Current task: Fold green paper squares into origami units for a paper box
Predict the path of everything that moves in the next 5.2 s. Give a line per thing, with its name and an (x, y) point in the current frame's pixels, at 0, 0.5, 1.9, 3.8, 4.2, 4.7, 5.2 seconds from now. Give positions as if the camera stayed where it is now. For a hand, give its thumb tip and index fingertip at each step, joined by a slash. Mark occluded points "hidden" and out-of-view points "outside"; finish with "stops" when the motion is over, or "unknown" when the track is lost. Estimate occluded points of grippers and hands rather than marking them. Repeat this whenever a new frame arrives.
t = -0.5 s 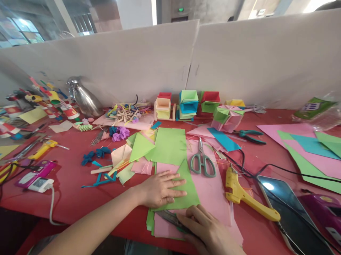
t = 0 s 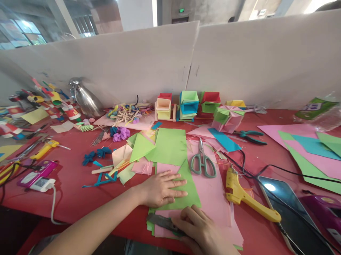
green origami paper square: (184, 190) (182, 190) hidden (177, 186) (180, 185) (175, 179) (177, 188)
green and black utility knife: (169, 225) (226, 165) (217, 164) stops
left hand: (177, 203)/(187, 195) (173, 204)/(169, 180) (213, 177)/(214, 174) unknown
right hand: (185, 232)/(172, 224) (227, 170)/(224, 162) (187, 157)/(185, 152) (195, 197)/(191, 181) (200, 198)/(197, 185) (190, 197)/(186, 186) (179, 214)/(166, 203)

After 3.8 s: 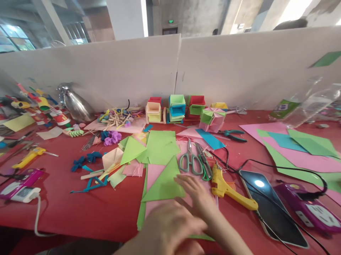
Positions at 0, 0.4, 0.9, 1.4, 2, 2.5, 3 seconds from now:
green origami paper square: (166, 183) (169, 182) (164, 177) (166, 185) (171, 202) (166, 199) (166, 198)
right hand: (182, 192)/(179, 178) (188, 193)/(185, 182) (178, 192)/(174, 183) (168, 211)/(156, 201) (173, 244)/(166, 219) (189, 216)/(185, 218) (182, 191)/(183, 193)

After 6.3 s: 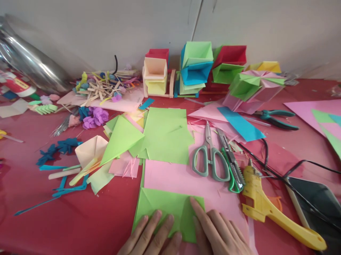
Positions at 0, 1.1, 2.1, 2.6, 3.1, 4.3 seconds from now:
green origami paper square: (172, 212) (172, 213) (174, 215) (173, 212) (171, 219) (169, 179)
left hand: (173, 250)/(179, 232) (171, 252)/(178, 232) (169, 252)/(180, 236) (154, 254)/(164, 232) outside/(143, 239) (158, 171)/(170, 155)

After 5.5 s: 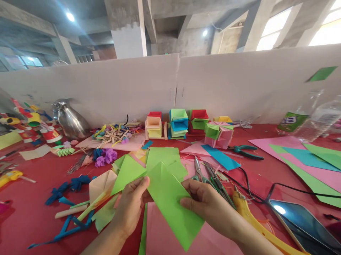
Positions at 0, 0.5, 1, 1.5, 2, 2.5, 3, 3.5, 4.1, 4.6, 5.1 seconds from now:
green origami paper square: (172, 203) (169, 186) (173, 196) (171, 194) (173, 187) (173, 184) (170, 184) (171, 186) (169, 192) (169, 188) (171, 188)
left hand: (152, 177)/(160, 177) (166, 188)/(167, 197) (164, 187)/(168, 189) (167, 195)/(168, 193) (167, 193)/(169, 188) (173, 201)/(175, 184) (169, 195)/(172, 189) (160, 185)/(170, 183) (168, 209)/(171, 187) (170, 202)/(174, 188) (175, 202)/(175, 197)
right hand: (178, 200)/(181, 200) (181, 189)/(180, 186) (180, 224)/(171, 180) (179, 212)/(163, 211) (177, 206)/(171, 198) (183, 195)/(179, 175) (181, 195)/(178, 174) (181, 198)/(176, 177) (173, 209)/(173, 210) (177, 195)/(185, 201) (179, 192)/(189, 200)

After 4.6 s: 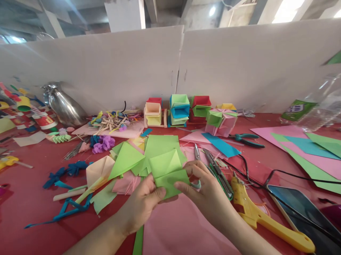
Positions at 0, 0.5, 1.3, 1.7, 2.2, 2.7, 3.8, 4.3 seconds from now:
left hand: (169, 187)/(174, 173) (174, 187)/(174, 181) (172, 184)/(176, 179) (173, 187)/(175, 186) (174, 188)/(176, 184) (173, 186)/(174, 183) (164, 175)/(167, 173) (159, 171)/(168, 168)
right hand: (176, 179)/(185, 185) (179, 177)/(189, 185) (178, 176)/(180, 172) (179, 174)/(181, 171) (177, 181)/(178, 171) (172, 186)/(175, 169) (177, 187)/(165, 182) (173, 196)/(166, 187)

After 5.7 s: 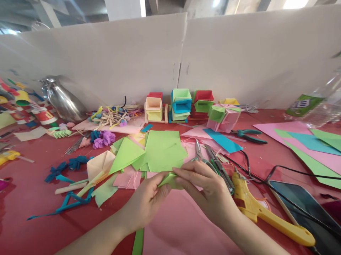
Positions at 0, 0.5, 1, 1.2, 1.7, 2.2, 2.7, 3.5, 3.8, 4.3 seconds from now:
green origami paper square: (172, 180) (175, 173) (175, 177) (173, 176) (178, 184) (180, 187) (179, 186) (179, 183) (178, 185) (180, 187)
left hand: (174, 184)/(183, 174) (179, 191)/(181, 173) (168, 175)/(177, 174) (171, 176)/(174, 171) (172, 179)/(173, 182) (171, 181)/(169, 196) (172, 179)/(177, 184) (173, 184)/(175, 182) (171, 183)/(178, 178) (170, 180)/(171, 191)
right hand: (180, 177)/(171, 172) (180, 177)/(175, 178) (182, 174)/(175, 167) (182, 175)/(174, 166) (180, 172)/(181, 182) (182, 173)/(183, 181) (182, 171)/(178, 178) (180, 170)/(177, 176) (180, 175)/(176, 177) (179, 175)/(173, 171)

